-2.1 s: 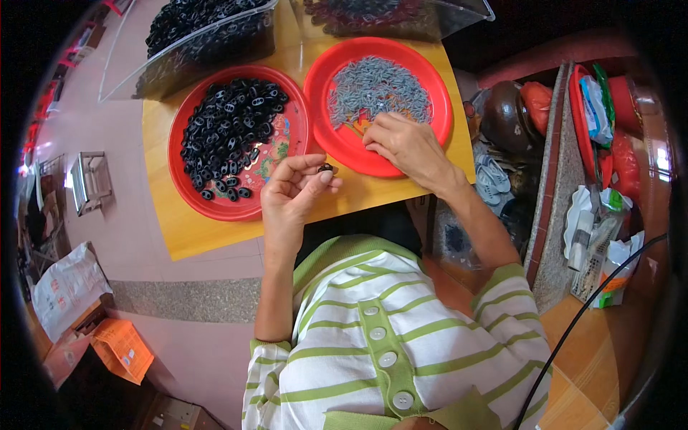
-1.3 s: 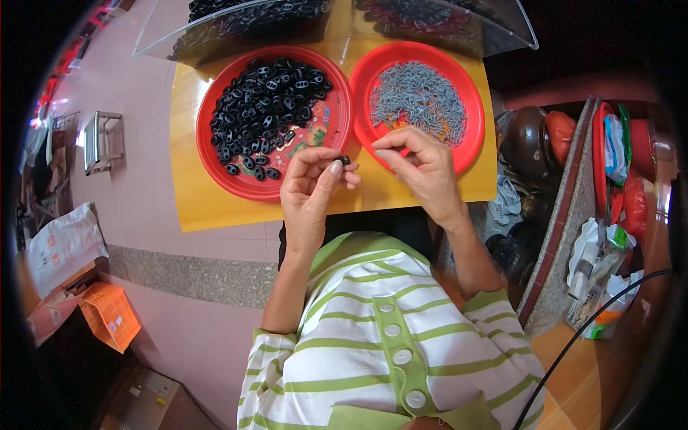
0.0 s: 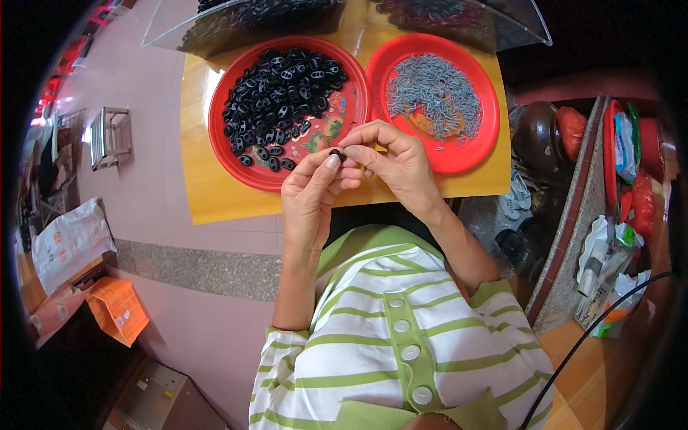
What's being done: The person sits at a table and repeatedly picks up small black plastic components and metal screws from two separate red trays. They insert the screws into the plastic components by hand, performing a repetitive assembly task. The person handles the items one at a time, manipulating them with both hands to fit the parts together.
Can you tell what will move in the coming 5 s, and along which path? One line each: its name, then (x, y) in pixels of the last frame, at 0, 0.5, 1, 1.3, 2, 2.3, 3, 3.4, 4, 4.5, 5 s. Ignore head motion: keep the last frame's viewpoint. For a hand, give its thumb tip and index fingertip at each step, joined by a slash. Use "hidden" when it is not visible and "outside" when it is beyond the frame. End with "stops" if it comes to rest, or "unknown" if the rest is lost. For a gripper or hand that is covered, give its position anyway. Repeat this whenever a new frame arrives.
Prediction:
black oval plastic component: (338, 155) (337, 156) (338, 158) (333, 161) (320, 200) (320, 199) (312, 198) (316, 166) (316, 146) (316, 145) (325, 147)
black oval plastic component: hidden hidden hidden hidden hidden (289, 138) (280, 151) (325, 131) (324, 135) (321, 138) (329, 142)
left hand: (329, 160)/(339, 150) (335, 161)/(344, 158) (334, 162)/(342, 155) (331, 166)/(340, 162) (318, 204)/(323, 198) (318, 202)/(324, 194) (311, 202)/(315, 195) (314, 172)/(319, 166) (312, 151)/(317, 145) (313, 153)/(316, 142) (323, 154)/(327, 142)
right hand: (354, 150)/(347, 146) (353, 157)/(348, 152) (355, 154)/(351, 150) (348, 160)/(344, 156) (287, 137)/(282, 126) (292, 142)/(289, 132) (287, 156)/(285, 147) (338, 135)/(328, 123) (337, 140)/(329, 126) (333, 144)/(327, 131) (340, 148)/(333, 138)

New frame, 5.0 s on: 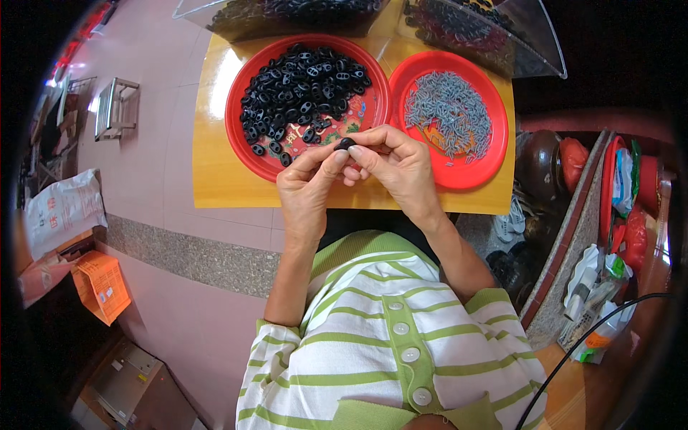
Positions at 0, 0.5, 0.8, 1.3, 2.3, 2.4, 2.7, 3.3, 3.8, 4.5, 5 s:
left hand: (339, 154)/(344, 143) (333, 150)/(344, 142) (334, 151)/(341, 141) (333, 152)/(340, 142) (336, 155)/(344, 148) (333, 155)/(342, 147) (325, 148)/(337, 150) (336, 156)/(341, 149) (335, 155)/(341, 149) (335, 157)/(340, 152) (326, 158)/(335, 154)
right hand: (357, 150)/(352, 140) (359, 148)/(354, 135) (356, 150)/(353, 141) (356, 150)/(354, 140) (355, 159)/(354, 145) (354, 160)/(353, 144) (349, 163)/(353, 137) (361, 148)/(358, 137) (361, 146)/(354, 137) (354, 159)/(351, 145) (350, 166)/(351, 141)

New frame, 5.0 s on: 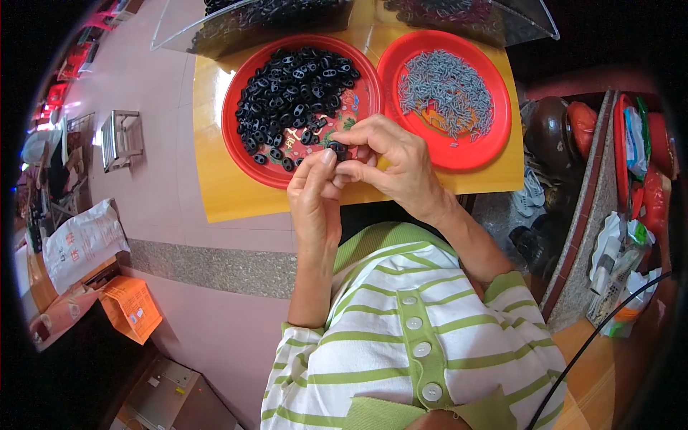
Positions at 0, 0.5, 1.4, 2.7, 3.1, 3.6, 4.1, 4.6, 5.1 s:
black oval plastic component: hidden hidden hidden hidden (302, 143) (306, 133) (327, 144) (334, 150) (321, 149)
small metal screw: hidden hidden hidden hidden hidden hidden (406, 123) (358, 142) (352, 145)
left hand: (323, 158)/(332, 153) (340, 164)/(337, 141) (320, 162)/(320, 141) (311, 149)/(309, 136) (310, 144)/(306, 136) (301, 138)/(297, 130) (321, 150)/(326, 141) (324, 155)/(330, 148) (311, 153)/(317, 147)
right hand: (348, 162)/(345, 138) (357, 166)/(355, 147) (353, 167)/(347, 146) (496, 67)/(497, 53) (451, 131)/(451, 125) (438, 118)/(444, 117) (419, 130)/(413, 121) (371, 147)/(364, 137) (365, 151)/(358, 141)

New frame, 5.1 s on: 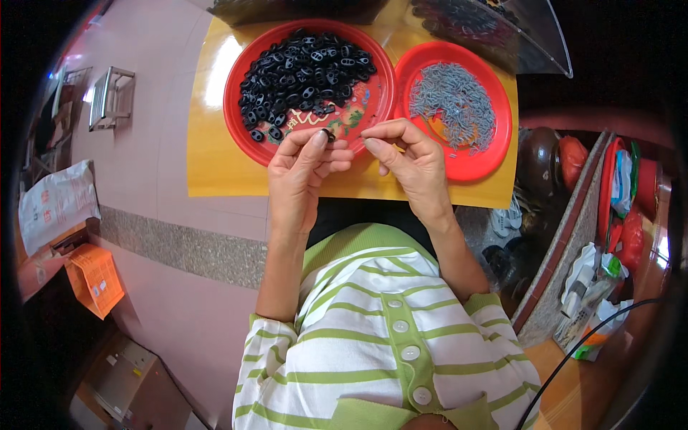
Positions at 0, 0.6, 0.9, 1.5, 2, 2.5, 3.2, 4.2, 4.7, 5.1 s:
black oval plastic component: (328, 134) (332, 136) (344, 145) (347, 144) (356, 146) (348, 156) (313, 182) (347, 145) stops
black oval plastic component: hidden hidden hidden hidden (301, 150) (301, 150) (290, 136) (372, 130) (375, 138) (368, 141)
small metal screw: (361, 137) (357, 135) (356, 134) (354, 139) (362, 144) (353, 155) hidden hidden hidden hidden
left hand: (317, 137)/(323, 132) (327, 138)/(329, 126) (337, 147)/(344, 140) (339, 147)/(347, 143) (349, 150)/(357, 147) (342, 160)/(351, 156) (307, 185)/(313, 178) (343, 150)/(346, 146) (347, 150)/(350, 146) (349, 152)/(351, 146)
right hand: (374, 144)/(368, 134) (370, 143)/(363, 132) (369, 141)/(364, 130) (366, 144)/(359, 134) (374, 145)/(369, 139) (365, 157)/(362, 153) (296, 143)/(296, 131) (382, 139)/(378, 124) (385, 145)/(376, 129) (380, 148)/(371, 132)

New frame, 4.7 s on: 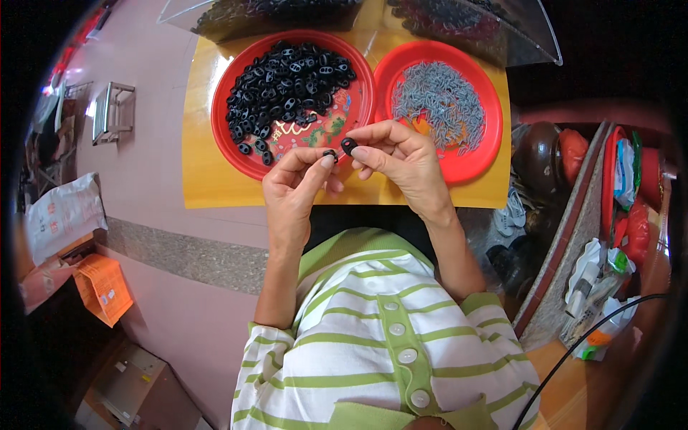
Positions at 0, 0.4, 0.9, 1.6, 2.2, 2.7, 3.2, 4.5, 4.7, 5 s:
black oval plastic component: (330, 155) (331, 155) (333, 153) (332, 148) (342, 151) (351, 166) (545, 21) hidden hidden hidden
black oval plastic component: (349, 145) (343, 149) (342, 148) (335, 146) (345, 150) (353, 164) (544, 18) hidden hidden hidden
black oval plastic component: hidden hidden hidden hidden hidden hidden hidden (321, 151) (329, 161) (337, 159)
small metal screw: hidden hidden hidden hidden hidden hidden hidden (423, 131) (407, 135) (364, 147)
left hand: (326, 158)/(330, 155) (328, 160)/(331, 154) (329, 159)/(336, 153) (317, 151)/(324, 145) (330, 157)/(330, 136) (341, 171)/(343, 160) (274, 150)/(274, 141) (318, 155)/(317, 150) (323, 165)/(328, 155) (330, 163)/(337, 156)
right hand: (361, 152)/(353, 136) (357, 155)/(348, 139) (354, 155)/(348, 140) (340, 161)/(340, 140) (349, 167)/(349, 146) (356, 174)/(354, 161) (539, 28)/(545, 18) (429, 136)/(430, 129) (418, 140)/(413, 134) (375, 152)/(372, 145)

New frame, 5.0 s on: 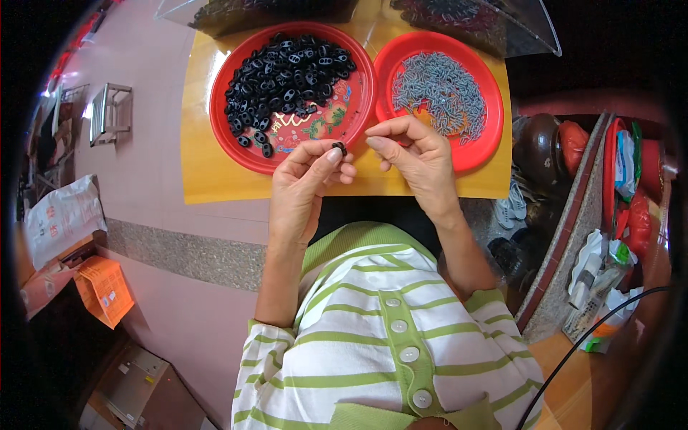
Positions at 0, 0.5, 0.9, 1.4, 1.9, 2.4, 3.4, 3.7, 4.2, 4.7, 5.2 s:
black oval plastic component: (339, 148) (342, 146) (340, 146) (338, 147) (331, 153) (321, 170) (306, 184) (312, 167) (340, 150) (340, 149) (340, 144)
black oval plastic component: hidden hidden hidden hidden hidden (292, 156) (296, 142) (333, 130) (363, 140) (361, 141) (357, 138)
small metal screw: (365, 137) (350, 141) (346, 143) (344, 144) (336, 153) (325, 168) hidden hidden hidden hidden hidden
left hand: (332, 152)/(338, 146) (334, 151)/(341, 144) (333, 151)/(339, 144) (334, 151)/(338, 145) (326, 157)/(332, 151) (318, 175)/(322, 168) (302, 188)/(305, 184) (309, 172)/(309, 167) (338, 154)/(339, 151) stops
right hand: (378, 141)/(374, 134) (362, 144)/(356, 134) (359, 144)/(354, 136) (357, 145)/(352, 137) (347, 156)/(341, 145) (335, 169)/(330, 165) (306, 144)/(298, 136) (344, 139)/(339, 125) (372, 151)/(361, 128) (370, 153)/(360, 131) (366, 151)/(357, 128)

